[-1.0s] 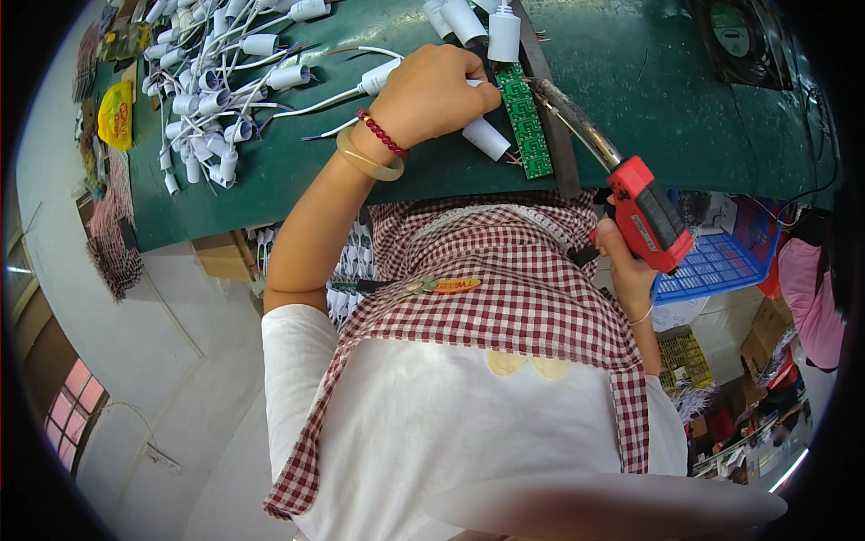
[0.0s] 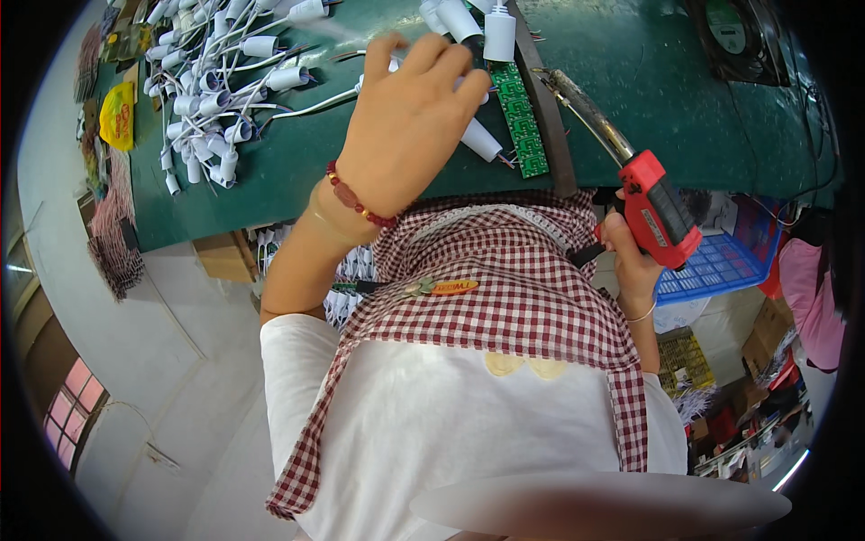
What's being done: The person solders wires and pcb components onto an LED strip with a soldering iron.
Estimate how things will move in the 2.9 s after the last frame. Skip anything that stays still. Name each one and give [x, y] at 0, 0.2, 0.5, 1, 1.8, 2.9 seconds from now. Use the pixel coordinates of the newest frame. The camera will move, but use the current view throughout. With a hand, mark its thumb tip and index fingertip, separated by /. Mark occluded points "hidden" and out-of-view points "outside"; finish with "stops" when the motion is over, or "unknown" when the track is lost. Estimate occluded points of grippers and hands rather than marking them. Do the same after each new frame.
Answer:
red soldering gun: [650, 200] [655, 201] [663, 203] [658, 212] [630, 222] [623, 219]
white lamp socket with cable: [480, 139] [480, 139] [486, 144] [478, 127] [473, 112] [474, 110]
white lamp socket with cable: [379, 79] [379, 79] [379, 79] [367, 151] [365, 144] [365, 134]
left hand: [452, 99]/[470, 81] [427, 77]/[458, 67] [475, 141]/[499, 123] [491, 123]/[478, 114] [490, 112]/[475, 104] [487, 110]/[474, 108]
right hand: [612, 216]/[623, 190] [616, 217]/[626, 190] [621, 217]/[632, 189] [620, 228]/[631, 201] [592, 241]/[601, 221] [587, 238]/[594, 226]

